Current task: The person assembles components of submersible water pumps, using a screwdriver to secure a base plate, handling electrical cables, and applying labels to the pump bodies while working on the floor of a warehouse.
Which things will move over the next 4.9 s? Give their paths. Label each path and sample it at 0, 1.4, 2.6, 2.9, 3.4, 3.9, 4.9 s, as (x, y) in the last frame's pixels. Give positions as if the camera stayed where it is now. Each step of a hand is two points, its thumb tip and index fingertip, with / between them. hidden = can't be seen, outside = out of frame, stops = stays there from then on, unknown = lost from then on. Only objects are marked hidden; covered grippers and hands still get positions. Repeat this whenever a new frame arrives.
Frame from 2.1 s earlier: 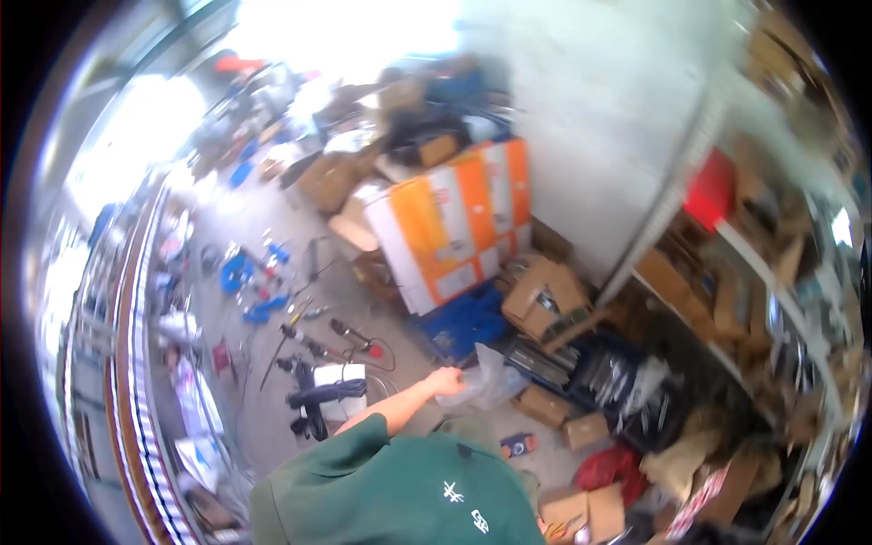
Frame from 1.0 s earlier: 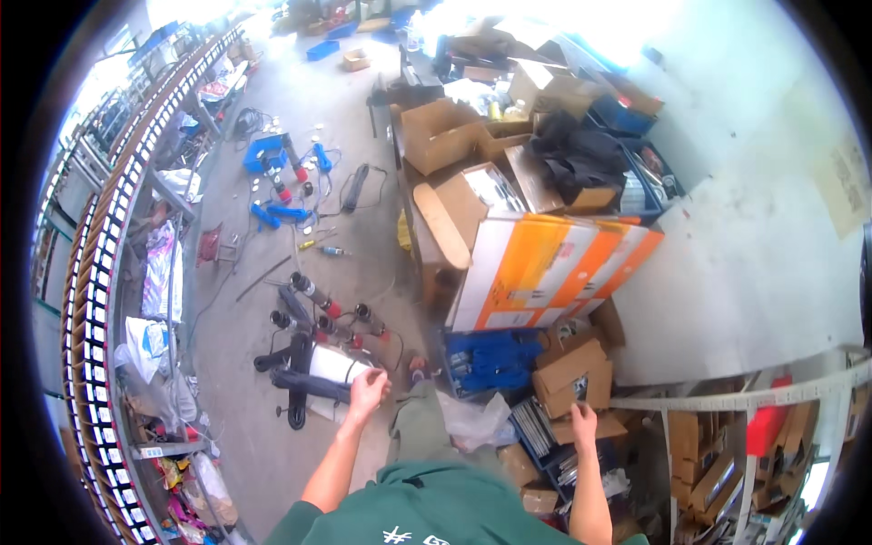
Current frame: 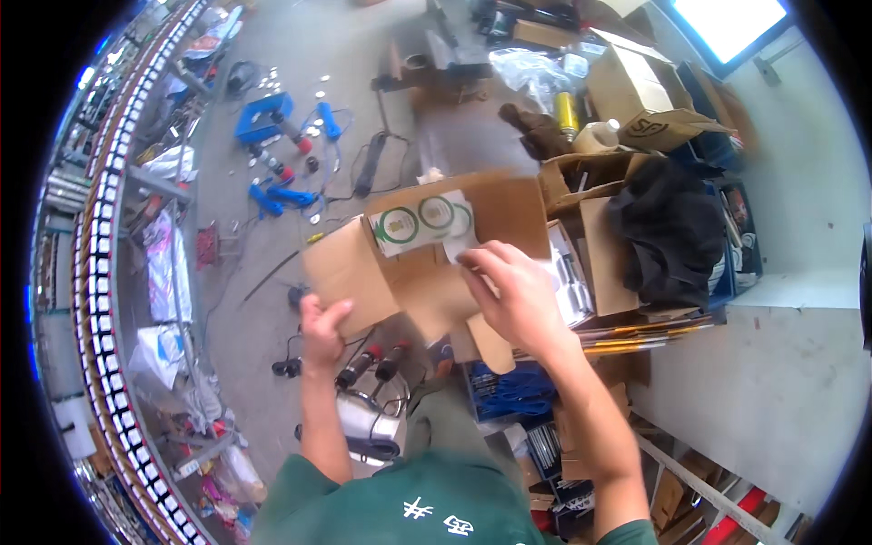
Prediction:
open brown cardboard box: (429, 259) outside outside outside hidden hidden hidden
white sheets of round green-ring stickers: (422, 222) hidden outside outside outside outside (543, 538)
left hand: (348, 303)/(339, 293) outside outside outside/(590, 541) (611, 522)/(607, 522) (536, 527)/(533, 525) (545, 538)/(545, 538)
right hand: (469, 281)/(468, 266) outside/(492, 539) outside outside outside outside outside

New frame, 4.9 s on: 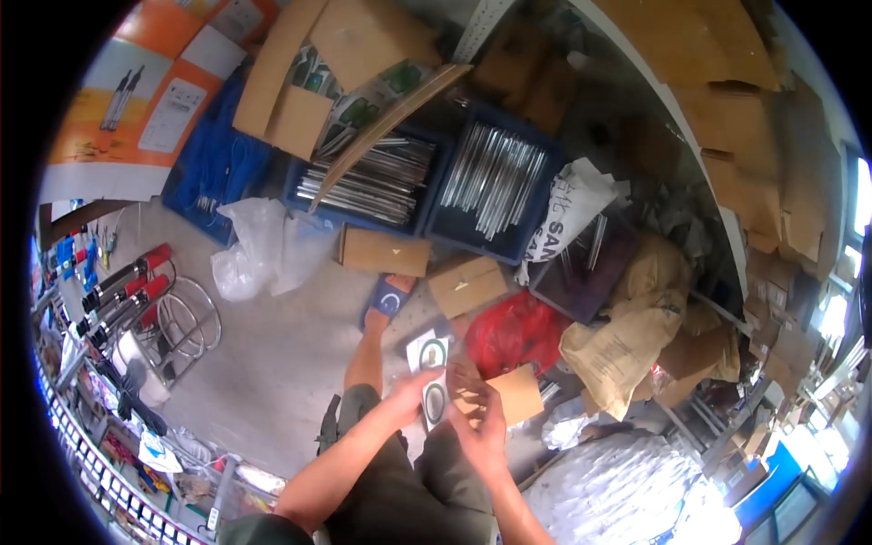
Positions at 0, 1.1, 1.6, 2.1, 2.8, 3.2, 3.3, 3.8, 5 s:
white sheets of round green-ring stickers: (431, 377) (526, 397) (578, 537) outside (206, 408) (162, 347) (170, 358) (246, 361) (264, 254)
left hand: (441, 372)/(456, 367) (520, 412)/(503, 388) outside/(581, 528) outside (192, 409)/(209, 361) (192, 371)/(203, 351) (196, 374)/(207, 354) (251, 333)/(258, 332) (269, 231)/(266, 203)
right hand: (450, 409)/(473, 384) (525, 460)/(528, 446) outside/(559, 538) (475, 528)/(469, 513) (295, 321)/(310, 320) (136, 343)/(133, 288) (147, 367)/(142, 316) (267, 170)/(280, 150) (372, 109)/(388, 105)

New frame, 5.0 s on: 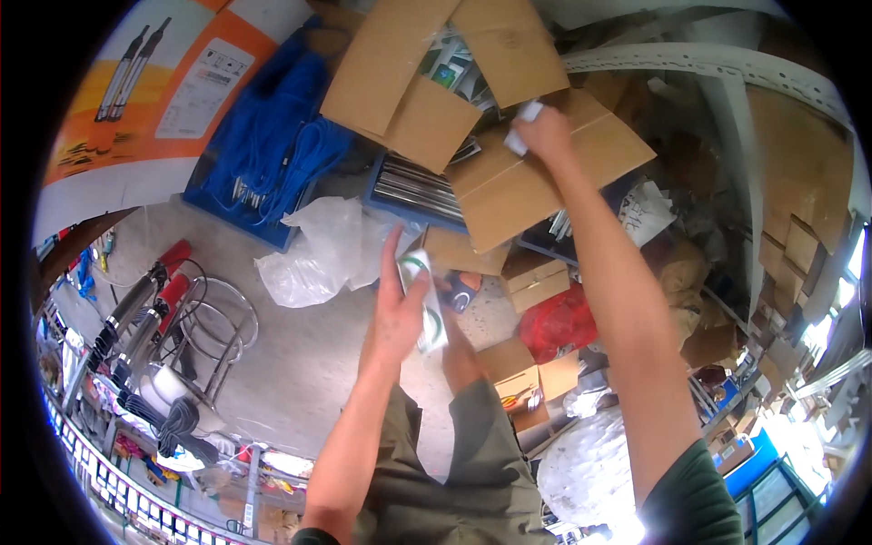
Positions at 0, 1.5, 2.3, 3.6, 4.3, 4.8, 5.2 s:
white sheets of round green-ring stickers: (424, 300) outside outside (137, 457) hidden hidden hidden
green rectangular label sheets: (523, 128) outside outside (124, 436) (168, 346) stops
steel pump with red base: hidden hidden hidden (128, 385) (142, 373) stops
left hand: (431, 275)/(407, 234) outside/(310, 526) outside (124, 440)/(124, 432) (167, 345)/(169, 335) (98, 364)/(86, 359) (104, 371)/(91, 361)
right hand: (506, 125)/(517, 122) outside outside (129, 405)/(122, 399) (121, 400)/(122, 401) stops

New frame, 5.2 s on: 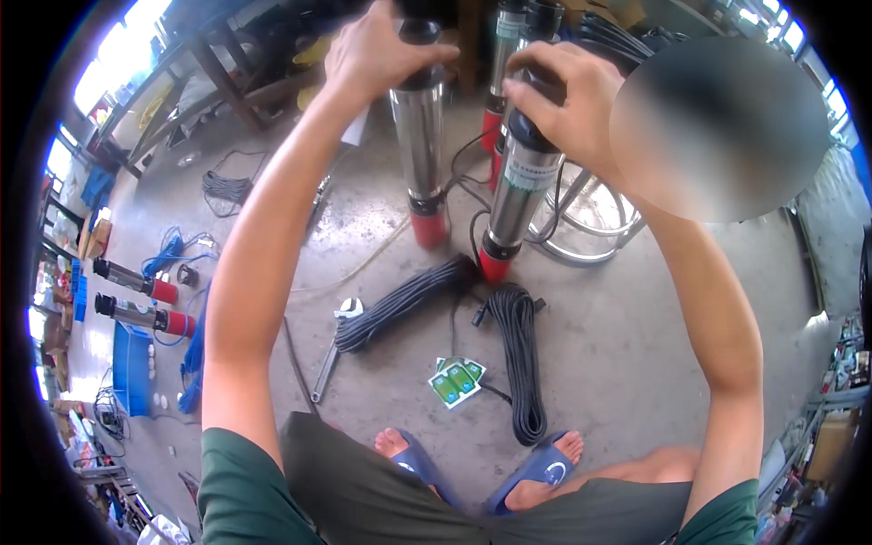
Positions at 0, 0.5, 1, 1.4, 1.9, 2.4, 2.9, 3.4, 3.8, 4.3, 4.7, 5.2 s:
steel pump with red base: (421, 136) (400, 153) (404, 160) (400, 174) (398, 171) (388, 137) stops
steel pump with red base: (504, 54) (504, 54) (504, 54) (504, 54) (504, 54) (504, 54) (505, 63) (425, 76) (391, 95) (369, 107) (362, 105) (339, 49)
steel pump with red base: (540, 27) (540, 27) (540, 27) (540, 27) (540, 27) (540, 27) (521, 88) (498, 70) (508, 94) stops
left hand: (436, 46)/(397, 21) (422, 48)/(374, 46) (415, 56)/(373, 48) (408, 55)/(361, 53) (407, 52)/(367, 47) outside (543, 3)/outside (431, 34)/(420, 18) (414, 24)/(407, 4) (380, 29)/(369, 10) (374, 24)/(351, 11) (403, 156)/(421, 153)
right hand: (513, 88)/(518, 69) (528, 81)/(534, 69) (509, 82)/(533, 70) (503, 78)/(513, 67) (516, 76)/(542, 74) outside (527, 38)/(541, 17) (495, 51)/(508, 25) (518, 39)/(527, 17) (526, 34)/(537, 6) outside (434, 223)/(461, 163)

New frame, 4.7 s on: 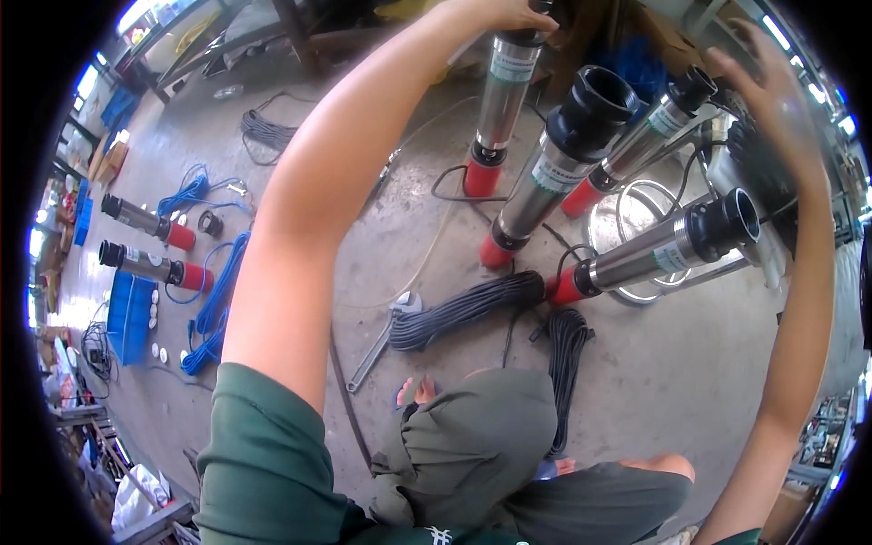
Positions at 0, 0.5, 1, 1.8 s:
white sheets of round green-ring stickers: hidden (600, 284) (545, 358) (491, 396)
steel pump with red base: (501, 102) (566, 57) stops
left hand: (550, 21)/outside (601, 219)/(601, 210) (553, 321)/(546, 309) (501, 354)/(493, 354)
right hand: (715, 68)/(735, 35) (608, 295)/(643, 243) (571, 335)/(582, 320) (511, 367)/(516, 358)

